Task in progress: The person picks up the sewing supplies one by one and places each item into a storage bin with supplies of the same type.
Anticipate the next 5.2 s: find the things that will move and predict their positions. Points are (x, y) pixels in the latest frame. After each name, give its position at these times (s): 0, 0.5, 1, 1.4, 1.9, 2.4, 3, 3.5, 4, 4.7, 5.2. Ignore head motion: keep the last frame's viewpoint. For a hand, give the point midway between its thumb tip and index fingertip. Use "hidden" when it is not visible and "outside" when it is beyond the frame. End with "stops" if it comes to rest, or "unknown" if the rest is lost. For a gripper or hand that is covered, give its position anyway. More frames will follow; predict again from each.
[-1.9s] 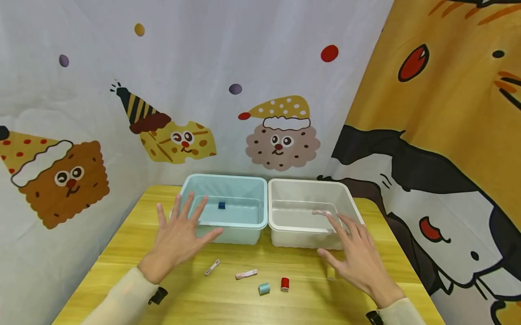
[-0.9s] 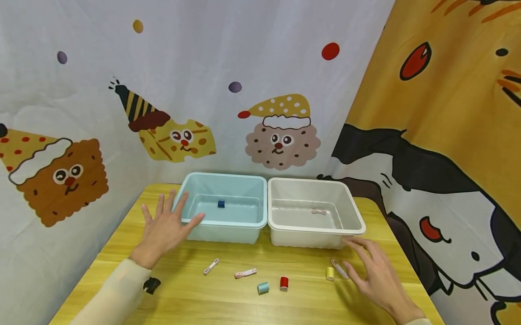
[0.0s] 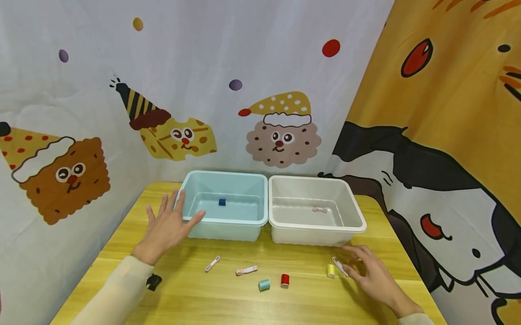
small white and pink folded tape: (339, 266) (339, 266) (338, 265) (338, 264) (338, 264) (338, 262) (338, 260) (337, 257) (334, 254) (332, 247) (332, 244)
right hand: (344, 258) (340, 264) (338, 267) (338, 267) (339, 267) (339, 265) (338, 263) (337, 260) (335, 257) (334, 251) (334, 247)

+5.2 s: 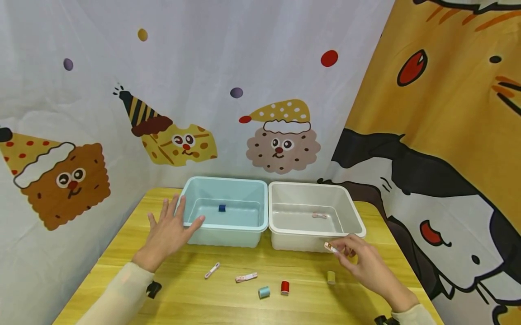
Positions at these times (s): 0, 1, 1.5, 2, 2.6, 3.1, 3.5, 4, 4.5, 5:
small white and pink folded tape: (332, 249) (328, 237) (328, 229) (325, 219) (322, 208) (318, 199) (314, 194) (308, 189) (306, 188) (303, 186)
right hand: (334, 253) (330, 241) (329, 234) (329, 224) (326, 212) (320, 203) (316, 197) (312, 192) (308, 191) (304, 189)

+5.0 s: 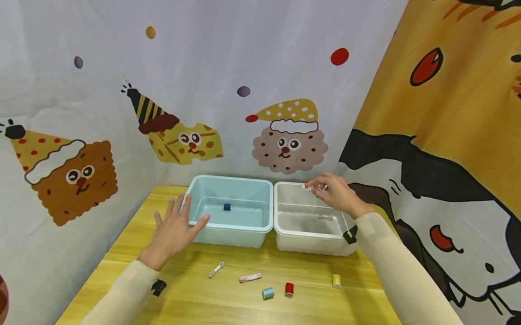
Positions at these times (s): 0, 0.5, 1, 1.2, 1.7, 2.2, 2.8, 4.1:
small white and pink folded tape: (309, 187) (307, 188) (301, 218) stops
right hand: (311, 190) (309, 189) (311, 190) (312, 191) (313, 194) (315, 201) (317, 217) (332, 248)

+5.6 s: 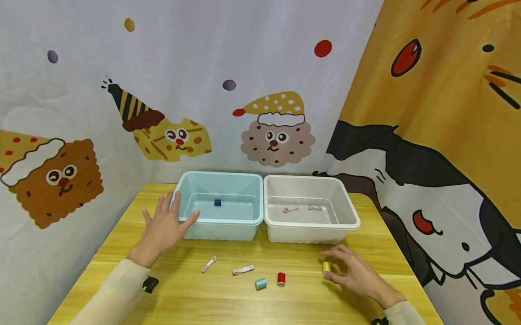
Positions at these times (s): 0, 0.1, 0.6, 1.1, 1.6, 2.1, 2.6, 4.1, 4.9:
yellow thread spool: (326, 267) (326, 267) (326, 267) (326, 266) (321, 261) (317, 254) (310, 246) (276, 204) (261, 188)
right hand: (324, 266) (324, 267) (325, 267) (325, 269) (321, 263) (318, 256) (311, 248) (277, 208) (261, 190)

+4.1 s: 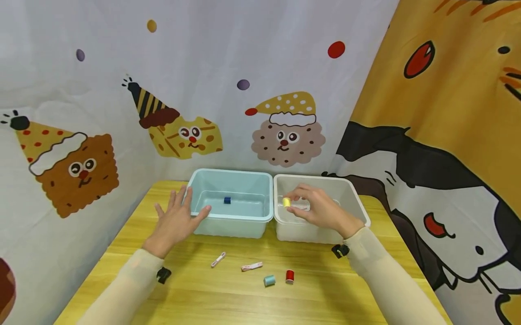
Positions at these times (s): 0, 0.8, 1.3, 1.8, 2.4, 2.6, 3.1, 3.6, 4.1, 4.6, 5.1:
yellow thread spool: (287, 201) (272, 186) (265, 176) (258, 173) hidden hidden hidden (252, 215) stops
right hand: (288, 206) (272, 188) (264, 178) (258, 174) (260, 171) (261, 172) (264, 181) (273, 199) (283, 219) (291, 238) (293, 250)

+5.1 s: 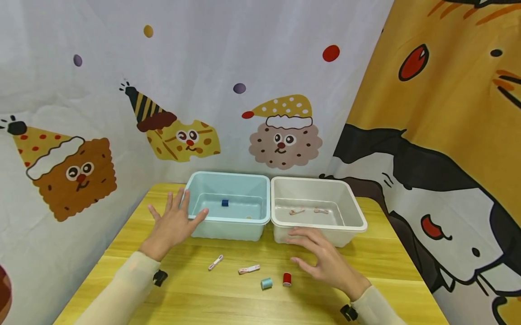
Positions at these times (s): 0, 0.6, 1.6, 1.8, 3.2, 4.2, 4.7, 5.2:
red thread spool: (287, 279) (287, 279) (287, 279) (287, 279) (287, 272) (283, 260) (279, 253) (275, 245)
right hand: (289, 252) (287, 262) (283, 280) (283, 283) (283, 276) (281, 265) (277, 257) (273, 249)

